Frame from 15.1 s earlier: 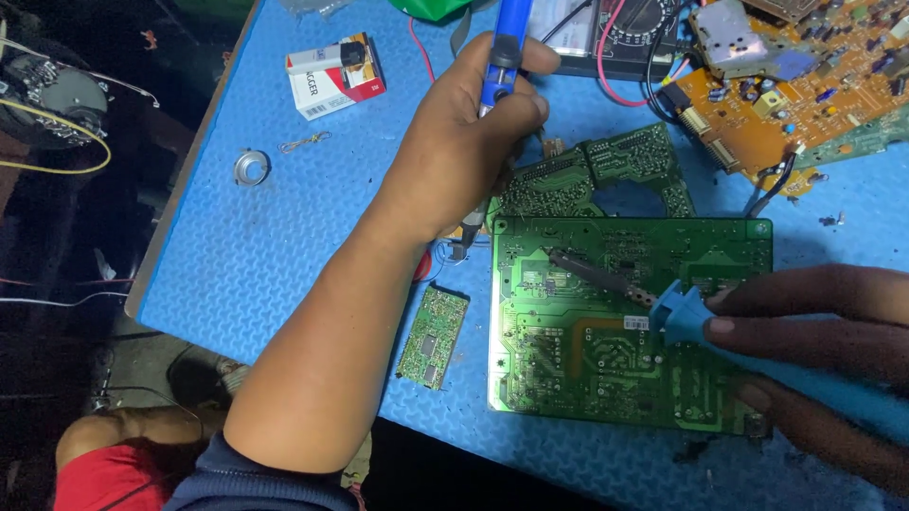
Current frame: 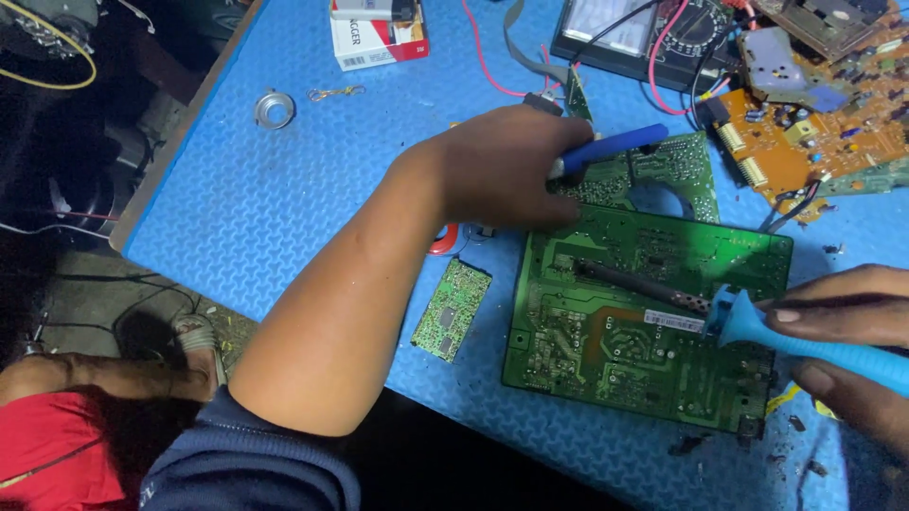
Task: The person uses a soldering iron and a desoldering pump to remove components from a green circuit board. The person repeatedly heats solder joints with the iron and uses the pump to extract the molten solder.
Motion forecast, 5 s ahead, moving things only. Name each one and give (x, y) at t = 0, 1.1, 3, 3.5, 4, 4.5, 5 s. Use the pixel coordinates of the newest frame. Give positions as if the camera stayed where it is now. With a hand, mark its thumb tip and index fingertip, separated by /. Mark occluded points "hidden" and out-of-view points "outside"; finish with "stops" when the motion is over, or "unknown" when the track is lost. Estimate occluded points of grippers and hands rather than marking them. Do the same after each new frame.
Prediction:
left hand: (569, 208)/(563, 182) (571, 210)/(582, 179) (583, 209)/(597, 143) (579, 212)/(570, 178) stops

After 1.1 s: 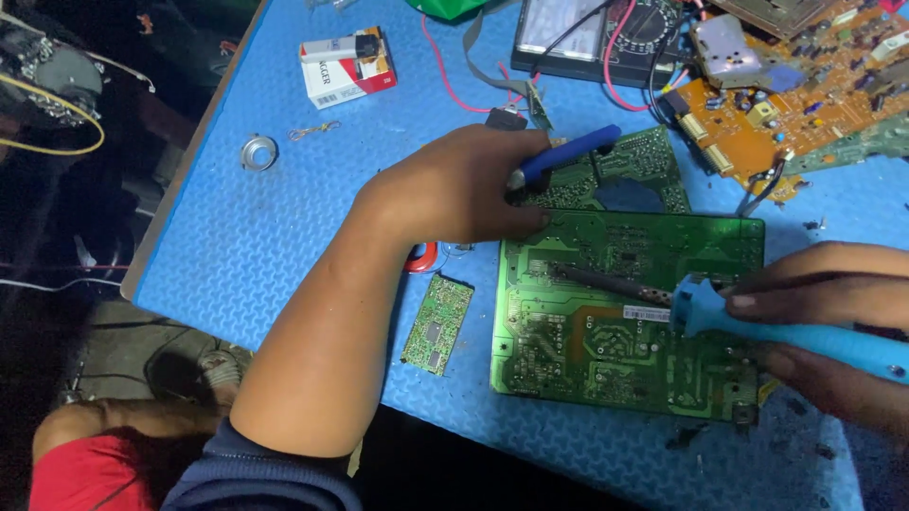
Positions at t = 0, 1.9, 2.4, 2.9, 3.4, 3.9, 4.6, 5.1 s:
soldering iron with light blue handle: (713, 311) hidden hidden (715, 298) (715, 296) (714, 296) (714, 293) (720, 291)
left hand: (535, 218)/(544, 186) (547, 216)/(556, 150) (544, 218)/(533, 186) (546, 218)/(536, 187) (545, 217)/(537, 187) (547, 217)/(538, 187) (544, 217)/(535, 187) (547, 215)/(560, 154)

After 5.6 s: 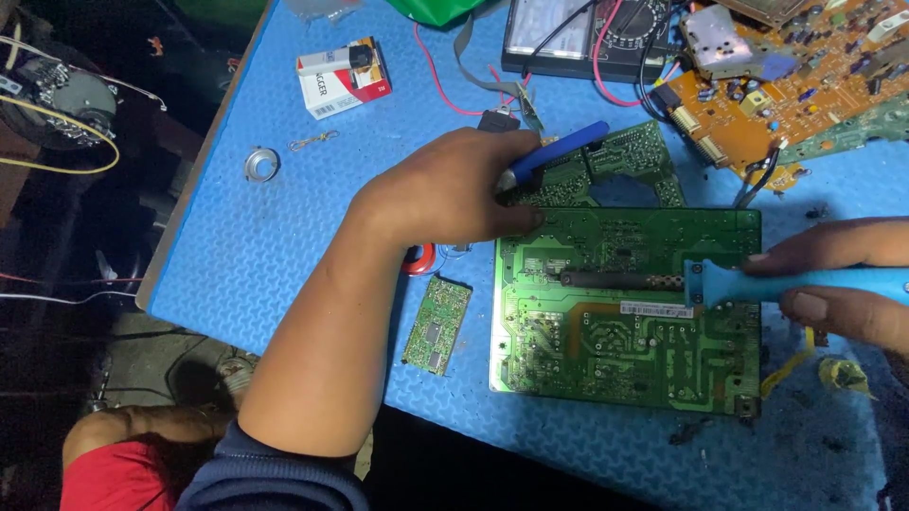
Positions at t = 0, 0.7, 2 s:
right hand: (797, 302)/(766, 268) (797, 298)/(764, 265) (781, 279)/(745, 244)

